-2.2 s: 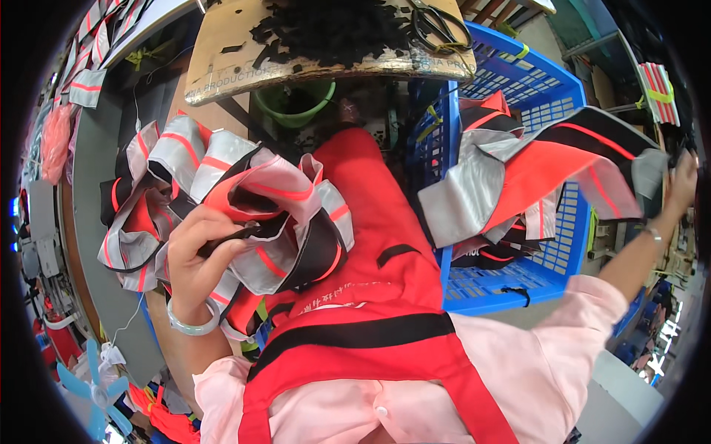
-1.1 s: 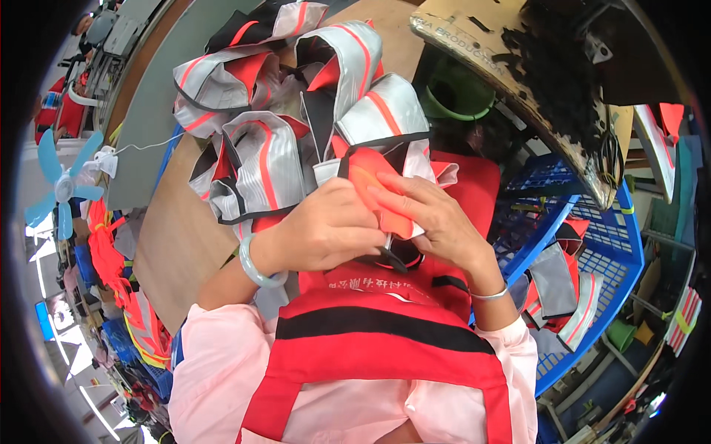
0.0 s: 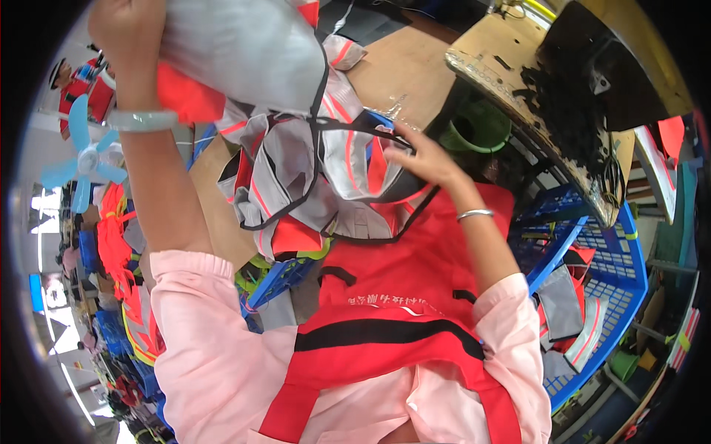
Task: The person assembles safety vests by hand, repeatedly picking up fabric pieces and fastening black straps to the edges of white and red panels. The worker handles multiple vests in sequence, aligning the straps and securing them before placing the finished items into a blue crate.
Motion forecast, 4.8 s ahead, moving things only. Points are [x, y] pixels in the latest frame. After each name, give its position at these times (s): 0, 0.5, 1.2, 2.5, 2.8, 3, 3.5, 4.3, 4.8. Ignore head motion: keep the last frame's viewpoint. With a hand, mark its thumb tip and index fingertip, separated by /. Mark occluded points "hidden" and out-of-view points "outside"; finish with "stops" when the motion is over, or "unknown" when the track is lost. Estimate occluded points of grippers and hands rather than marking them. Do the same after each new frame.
grey, red and black vest panel: [361, 172] [341, 209] [309, 271] [457, 227] [491, 256] [473, 228] [473, 221] [483, 233] [529, 215]
grey, red and black vest panel: [343, 116] [224, 101] [380, 225] hidden [270, 163] [285, 161] [335, 163] stops
right hand: [387, 157]/[397, 121] [358, 186]/[364, 183] [302, 280]/[300, 262] [530, 275]/[534, 255] [561, 305]/[569, 283] [529, 250]/[529, 234] [516, 237]/[508, 223] [548, 173]/[545, 166] [593, 147]/[590, 152]

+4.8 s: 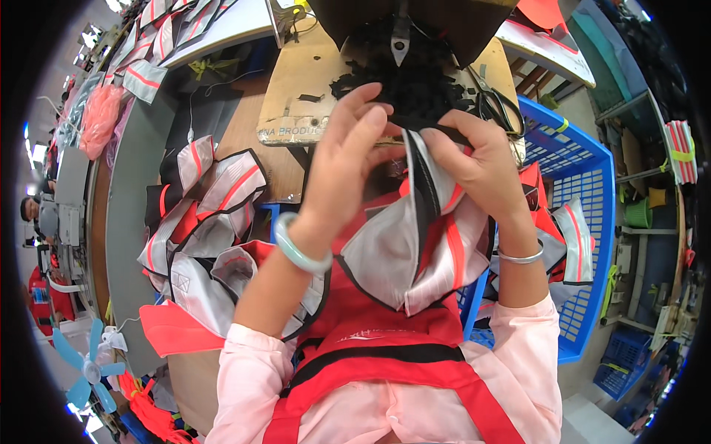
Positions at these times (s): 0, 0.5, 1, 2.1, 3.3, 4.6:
grey, red and black vest panel: [417, 233] [416, 211] [409, 206] [406, 208] [375, 238] [375, 207]
left hand: [378, 115]/[382, 100] [378, 86]/[383, 94] [383, 71]/[384, 80] [345, 66]/[357, 80] [381, 231]/[363, 213] [372, 175]/[383, 157]
right hand: [430, 134]/[435, 135] [416, 106]/[426, 110] [416, 86]/[427, 95] [430, 94]/[434, 101] [402, 223]/[413, 197] [420, 157]/[415, 153]

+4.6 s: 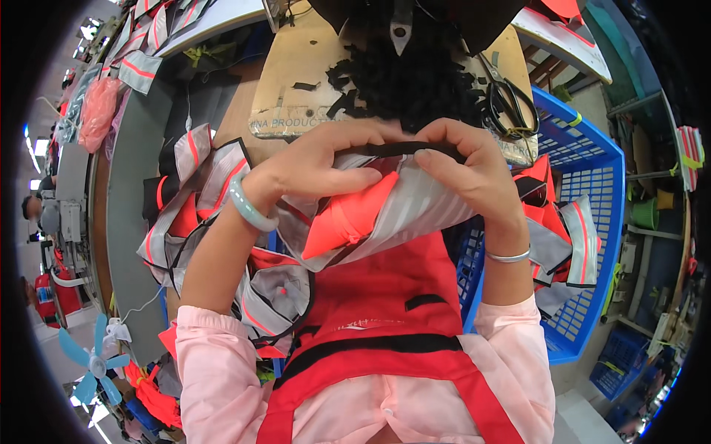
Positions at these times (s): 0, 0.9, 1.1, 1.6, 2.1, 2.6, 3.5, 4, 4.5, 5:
grey, red and black vest panel: [372, 211] [365, 164] [370, 159] [373, 156] [376, 241] [376, 231] [373, 164] [373, 157] [355, 225] [405, 251]
left hand: [370, 175]/[382, 154] [371, 63]/[380, 69] [373, 55]/[381, 64] [363, 45]/[375, 50] [391, 194]/[390, 193] [395, 161]/[394, 155] [385, 79]/[383, 74] [379, 64]/[380, 58] [413, 158]/[398, 145] [391, 201]/[395, 174]
right hand: [422, 158]/[417, 152] [417, 79]/[414, 83] [418, 72]/[414, 76] [421, 62]/[414, 65] [421, 237]/[423, 179] [430, 184]/[425, 157] [415, 68]/[410, 78] [418, 56]/[410, 63] [353, 213]/[348, 193] [410, 188]/[411, 174]

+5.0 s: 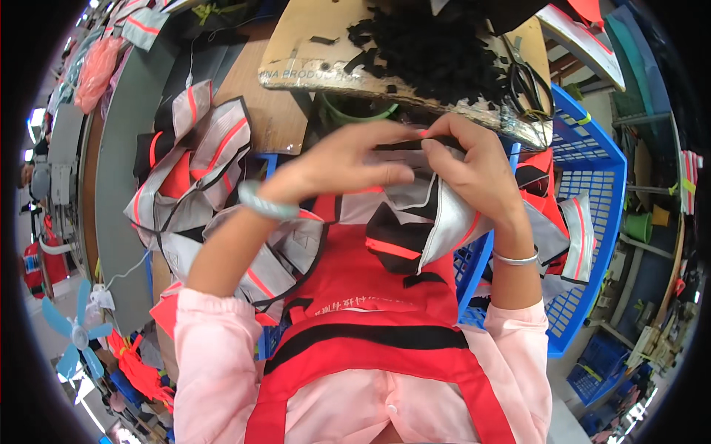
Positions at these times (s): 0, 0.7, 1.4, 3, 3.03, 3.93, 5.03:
grey, red and black vest panel: [417, 216] [394, 135] [387, 102] [382, 146] [384, 146] [405, 213] [380, 146]
left hand: [407, 162]/[412, 135] [397, 60]/[392, 54] [396, 14]/[393, 16] [407, 26]/[398, 20] [410, 26]/[401, 20] [386, 163]/[389, 140] [386, 24]/[379, 31]
right hand: [429, 149]/[429, 137] [448, 71]/[448, 67] [442, 32]/[440, 34] [447, 22]/[438, 26] [448, 22]/[439, 26] [405, 154]/[407, 152] [447, 42]/[443, 49]

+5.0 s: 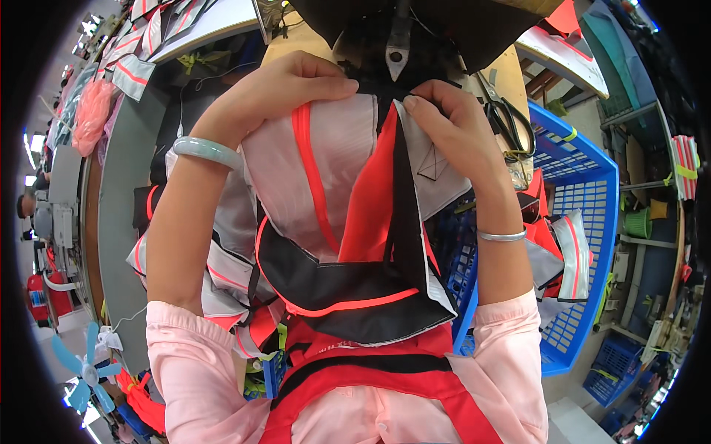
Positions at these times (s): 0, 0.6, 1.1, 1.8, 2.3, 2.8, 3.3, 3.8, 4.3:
grey, red and black vest panel: [355, 216] [353, 212] [348, 226] [350, 214] [345, 211] [373, 273] [378, 266] [436, 254] [405, 260]
grey, red and black vest panel: [228, 272] [228, 272] [228, 272] [228, 272] [228, 272] [228, 272] [254, 335] [282, 368] [254, 320]
left hand: [350, 89]/[346, 94] [347, 72]/[347, 75] [370, 128]/[364, 117] [367, 106]/[361, 93] [372, 93]/[368, 84] [420, 182]/[405, 173] [319, 287]/[330, 267] [359, 379]/[376, 366] [332, 206]/[331, 189]
right hand: [413, 102]/[412, 105] [416, 85]/[413, 89] [413, 126]/[412, 125] [411, 91]/[406, 93] [421, 79]/[412, 81] [326, 220]/[328, 196] [380, 280]/[387, 265] [417, 376]/[425, 359] [432, 224]/[429, 208]

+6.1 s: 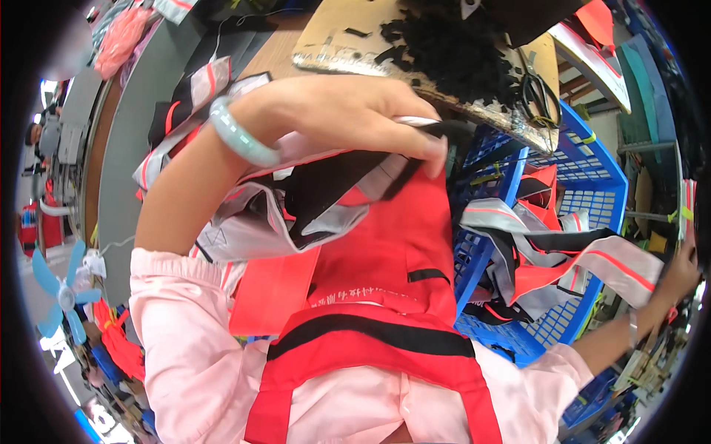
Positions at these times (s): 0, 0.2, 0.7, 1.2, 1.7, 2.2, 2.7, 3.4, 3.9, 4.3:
grey, red and black vest panel: [306, 211] [261, 244] [234, 226] [355, 113] [366, 66] [368, 62] [349, 73] [353, 176] [428, 135] [418, 89]
left hand: [436, 155]/[421, 170] [430, 180]/[408, 179] [411, 227]/[412, 177] [397, 105]/[397, 98] [373, 20]/[380, 32] [374, 9]/[382, 21] [366, 3]/[376, 15] [351, 186]/[376, 157] [417, 95]/[410, 104] [430, 31]/[412, 52]

